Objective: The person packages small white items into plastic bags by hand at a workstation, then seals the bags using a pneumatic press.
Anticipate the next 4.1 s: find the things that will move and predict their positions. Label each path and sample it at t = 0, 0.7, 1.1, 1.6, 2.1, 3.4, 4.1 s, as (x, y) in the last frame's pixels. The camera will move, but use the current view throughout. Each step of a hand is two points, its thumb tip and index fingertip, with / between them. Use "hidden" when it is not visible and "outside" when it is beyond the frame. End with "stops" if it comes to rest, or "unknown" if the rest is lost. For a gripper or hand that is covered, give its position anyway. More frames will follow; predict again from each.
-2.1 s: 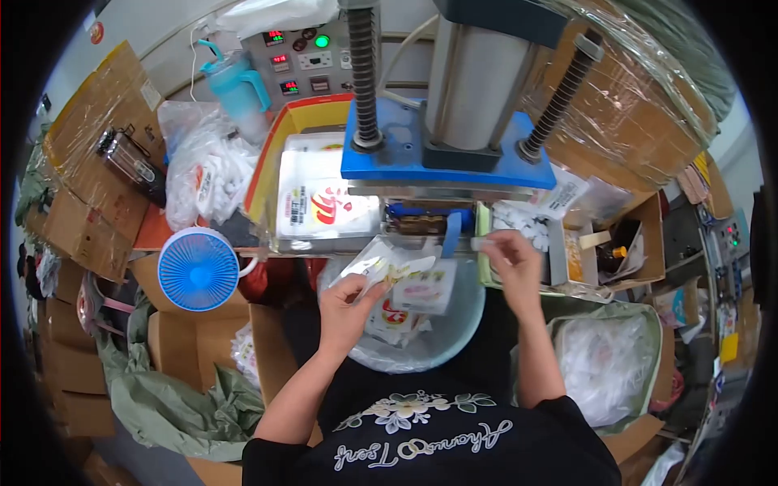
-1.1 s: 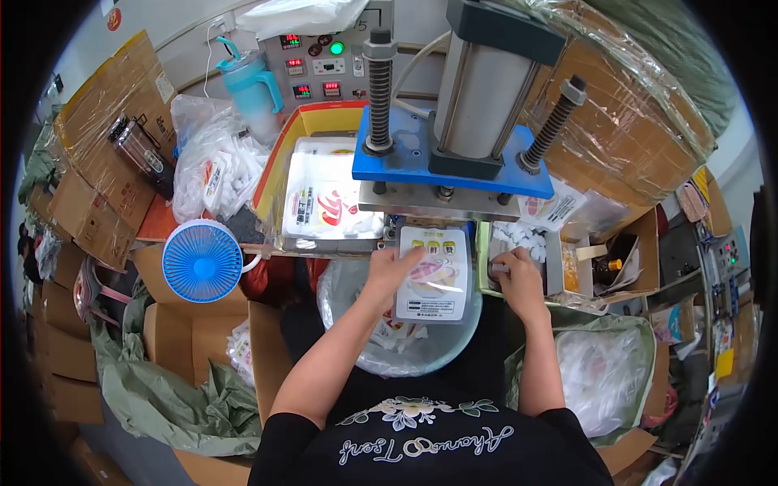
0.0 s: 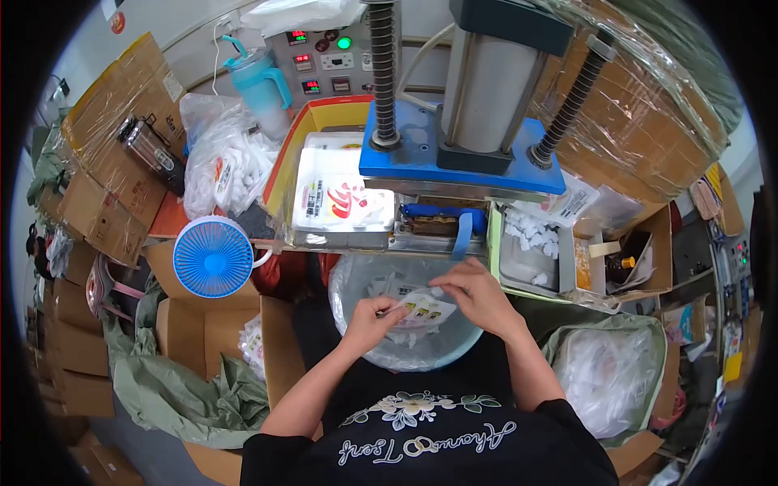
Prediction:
printed plastic pouch: (421, 309) (435, 267) (441, 259) (441, 259) hidden hidden hidden
printed plastic pouch: (343, 198) (343, 198) (344, 224) (402, 271) (421, 296) (438, 260) hidden
printed plastic pouch: hidden hidden hidden (342, 199) (342, 199) (376, 252) (438, 279)
white plastic spout: hidden hidden hidden (538, 236) (437, 275) hidden hidden
white plastic spout: hidden hidden hidden hidden hidden (493, 240) (441, 222)
left hand: (405, 308)/(403, 309) (425, 245)/(424, 244) (354, 256)/(346, 230) (405, 293)/(405, 294) (412, 302)/(411, 302) (378, 269)/(375, 267) (430, 252)/(433, 260)
right hand: (448, 291)/(438, 282) (510, 250)/(516, 235) (525, 251)/(530, 245) (547, 238)/(541, 228) (442, 273)/(446, 267) (493, 248)/(495, 230) (507, 249)/(515, 220)

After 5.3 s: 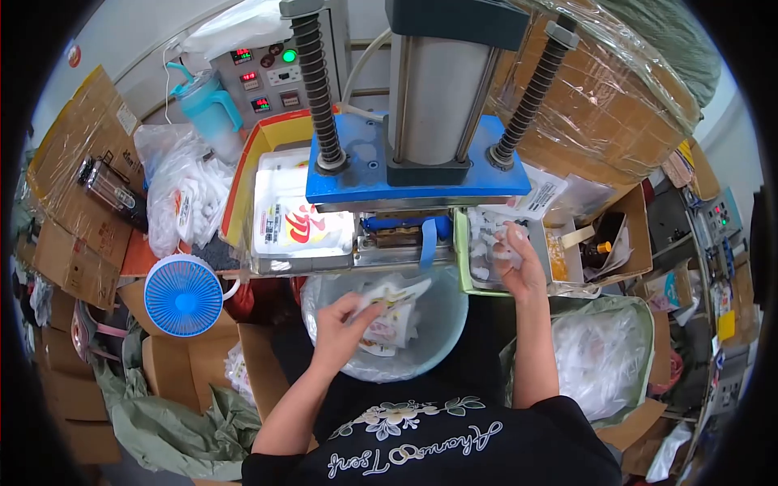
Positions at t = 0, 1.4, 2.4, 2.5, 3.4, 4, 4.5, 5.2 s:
printed plastic pouch: (391, 295) (409, 269) hidden hidden hidden hidden hidden hidden
printed plastic pouch: (304, 221) (301, 226) (401, 302) (405, 292) (407, 276) (407, 276) hidden hidden
printed plastic pouch: hidden hidden (300, 218) (300, 218) (302, 259) (392, 318) (411, 284) (410, 294)
printed plastic pouch: hidden hidden hidden hidden hidden (299, 222) (299, 222) (366, 274)
white plastic spout: hidden (515, 244) (409, 256) (407, 238) hidden hidden hidden hidden
white plastic spout: hidden hidden hidden hidden (477, 241) (414, 290) (412, 270) (409, 241)
white plastic spout: hidden hidden hidden hidden hidden hidden (497, 244) (452, 262)
left hand: (375, 307)/(373, 304) (341, 274)/(321, 238) (393, 294)/(393, 301) (393, 275)/(398, 281) (306, 278)/(306, 272) (383, 320)/(382, 320) (398, 258)/(404, 261) (357, 295)/(356, 296)
right hand: (513, 231)/(506, 222) (524, 226)/(506, 208) (440, 263)/(433, 247) (467, 241)/(459, 234) (484, 240)/(477, 233) (416, 297)/(407, 283) (506, 227)/(491, 216) (475, 244)/(475, 246)

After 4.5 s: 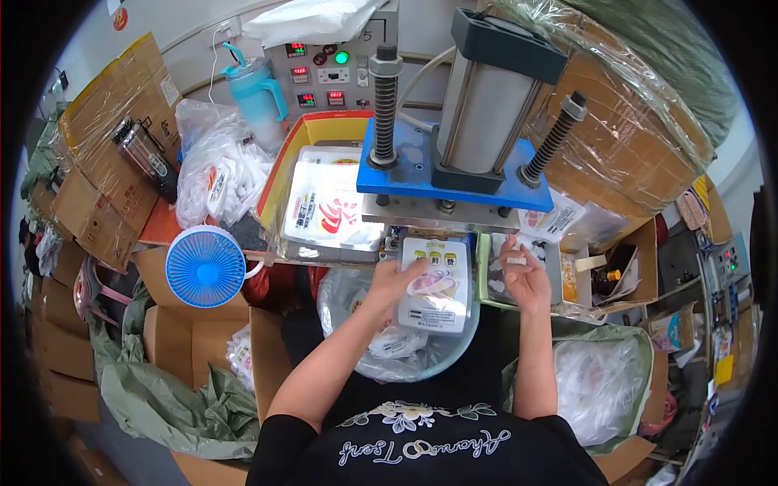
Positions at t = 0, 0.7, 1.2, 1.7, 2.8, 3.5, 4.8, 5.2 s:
printed plastic pouch: (333, 213) (394, 269) (413, 311) (431, 289) (406, 342) hidden hidden hidden
printed plastic pouch: hidden hidden (336, 208) (336, 208) (411, 305) (427, 293) (403, 339) hidden
printed plastic pouch: hidden hidden hidden hidden (335, 211) (335, 211) (410, 308) (422, 293)
white plastic spout: (437, 271) (438, 244) hidden hidden hidden hidden hidden hidden
white plastic spout: (515, 259) (474, 270) (437, 278) hidden hidden hidden hidden hidden
white plastic spout: hidden hidden hidden (531, 261) (456, 274) (436, 239) hidden hidden
white plastic spout: hidden hidden hidden hidden hidden hidden (427, 282) (432, 244)
left hand: (424, 259)/(428, 263) (382, 287)/(381, 288) (407, 307)/(404, 309) (420, 255)/(424, 266) (403, 304)/(403, 305) (422, 276)/(426, 282) (404, 309)/(400, 310) (420, 277)/(421, 282)
right hand: (526, 244)/(513, 232) (498, 254)/(496, 256) (438, 281)/(441, 270) (536, 242)/(528, 234) (448, 273)/(446, 272) (482, 250)/(479, 238) (434, 287)/(431, 276) (476, 267)/(480, 246)

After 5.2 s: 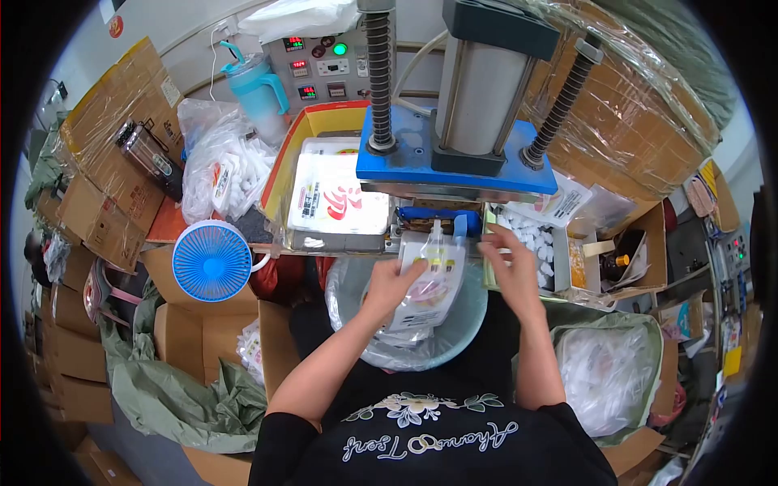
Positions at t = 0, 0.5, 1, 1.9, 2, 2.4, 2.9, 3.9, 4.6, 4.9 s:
printed plastic pouch: (338, 202) (338, 202) (340, 228) (431, 276) (438, 276) (436, 260) (436, 260) hidden hidden hidden
printed plastic pouch: hidden hidden hidden (336, 202) (336, 202) (337, 203) (378, 258) (440, 271) (435, 269) hidden
printed plastic pouch: hidden hidden hidden hidden hidden hidden (337, 202) (337, 202) (357, 235) (426, 293)
white plastic spout: hidden hidden (529, 239) (439, 224) (441, 220) (441, 221) (441, 224) hidden hidden hidden
white plastic spout: hidden hidden hidden hidden hidden (516, 235) (483, 243) hidden (441, 223) hidden
white plastic spout: hidden hidden hidden hidden hidden hidden hidden hidden (540, 238) (456, 257)
left hand: (425, 263)/(427, 269) (416, 237)/(414, 238) (345, 246)/(348, 238) (427, 257)/(430, 263) (431, 247)/(435, 253) (384, 225)/(373, 220) (389, 274)/(385, 274) (434, 242)/(436, 246) (361, 250)/(359, 243) (419, 294)/(415, 290)
right hand: (482, 253)/(485, 231) (506, 261)/(505, 244) (540, 234)/(531, 225) (513, 228)/(504, 217) (535, 224)/(520, 216) (529, 235)/(517, 223) (484, 248)/(484, 229) (502, 256)/(504, 234) (552, 233)/(543, 216) (465, 252)/(464, 248)

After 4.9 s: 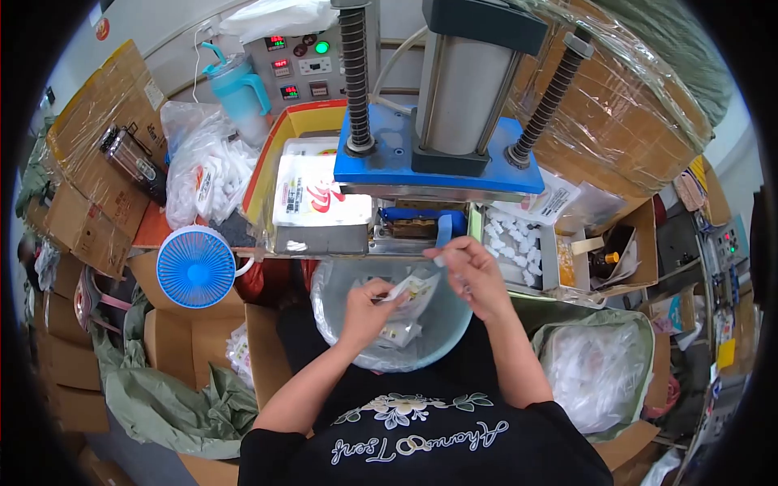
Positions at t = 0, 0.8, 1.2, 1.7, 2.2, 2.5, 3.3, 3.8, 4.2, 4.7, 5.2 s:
printed plastic pouch: (411, 295) (427, 274) (423, 261) hidden hidden hidden hidden hidden hidden hidden hidden
printed plastic pouch: (321, 197) (321, 197) (324, 216) (381, 273) (413, 278) (423, 276) (420, 276) hidden hidden hidden hidden
printed plastic pouch: hidden hidden hidden (319, 206) (319, 206) (319, 206) (368, 272) (406, 285) (421, 274) (420, 266) hidden
printed plastic pouch: hidden hidden hidden hidden hidden hidden (319, 195) (319, 195) (319, 195) (314, 232) (399, 296)
white plastic spout: hidden (501, 230) (502, 235) (437, 256) (421, 230) (421, 233) (419, 241) hidden hidden hidden hidden
white plastic spout: hidden hidden hidden hidden hidden (506, 248) (427, 255) (415, 243) hidden hidden hidden
white plastic spout: hidden hidden hidden hidden hidden hidden hidden hidden (504, 238) (493, 254) (417, 271)
left hand: (403, 296)/(400, 293) (415, 242)/(419, 249) (359, 257)/(339, 219) (385, 290)/(380, 289) (406, 267)/(407, 276) (412, 245)/(417, 251) (382, 291)/(379, 290) (403, 277)/(401, 282) (412, 241)/(417, 247) (331, 265)/(324, 243) (389, 302)/(387, 302)
right hand: (449, 254)/(448, 250) (516, 230)/(504, 221) (515, 227)/(501, 223) (439, 261)/(436, 252) (468, 244)/(464, 229) (509, 233)/(500, 220) (438, 253)/(432, 247) (448, 247)/(448, 229) (514, 229)/(506, 216) (499, 235)/(488, 235) (425, 269)/(422, 260)

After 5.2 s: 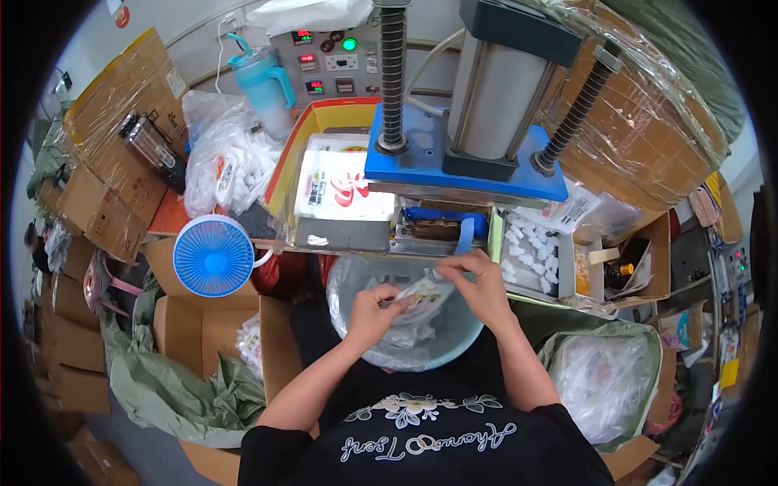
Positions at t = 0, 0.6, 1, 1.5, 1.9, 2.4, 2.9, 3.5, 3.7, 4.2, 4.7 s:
printed plastic pouch: (419, 295) (446, 275) (442, 271) (442, 271) hidden hidden hidden hidden hidden hidden hidden
printed plastic pouch: (345, 191) (345, 191) (345, 191) (343, 216) (428, 285) (429, 288) (434, 280) (440, 264) (440, 264) (440, 264) hidden
printed plastic pouch: hidden hidden hidden hidden (346, 189) (346, 189) (346, 189) (335, 189) (344, 225) (409, 290) (438, 280)
white plastic spout: (439, 272) (446, 222) (442, 241) (436, 265) hidden hidden hidden hidden hidden hidden hidden
white plastic spout: hidden hidden hidden hidden (487, 255) (454, 260) (445, 233) hidden hidden hidden hidden
white plastic spout: hidden hidden hidden hidden (512, 249) (479, 253) (500, 241) (520, 244) (521, 243) (441, 267) (445, 223)
left hand: (408, 302)/(406, 301) (438, 249)/(442, 252) (391, 220)/(381, 209) (353, 245)/(351, 224) (415, 289)/(412, 289) (415, 291)/(414, 287) (425, 271)/(425, 278) (371, 213)/(355, 180) (366, 262)/(357, 232) (407, 297)/(403, 295) (436, 258)/(437, 264)
right hand: (447, 270)/(445, 261) (514, 273)/(519, 243) (513, 242)/(517, 234) (543, 244)/(540, 237) (497, 245)/(490, 253) (458, 255)/(456, 258) (481, 240)/(478, 232) (530, 239)/(514, 230) (527, 240)/(517, 235) (448, 270)/(443, 260) (494, 249)/(492, 230)

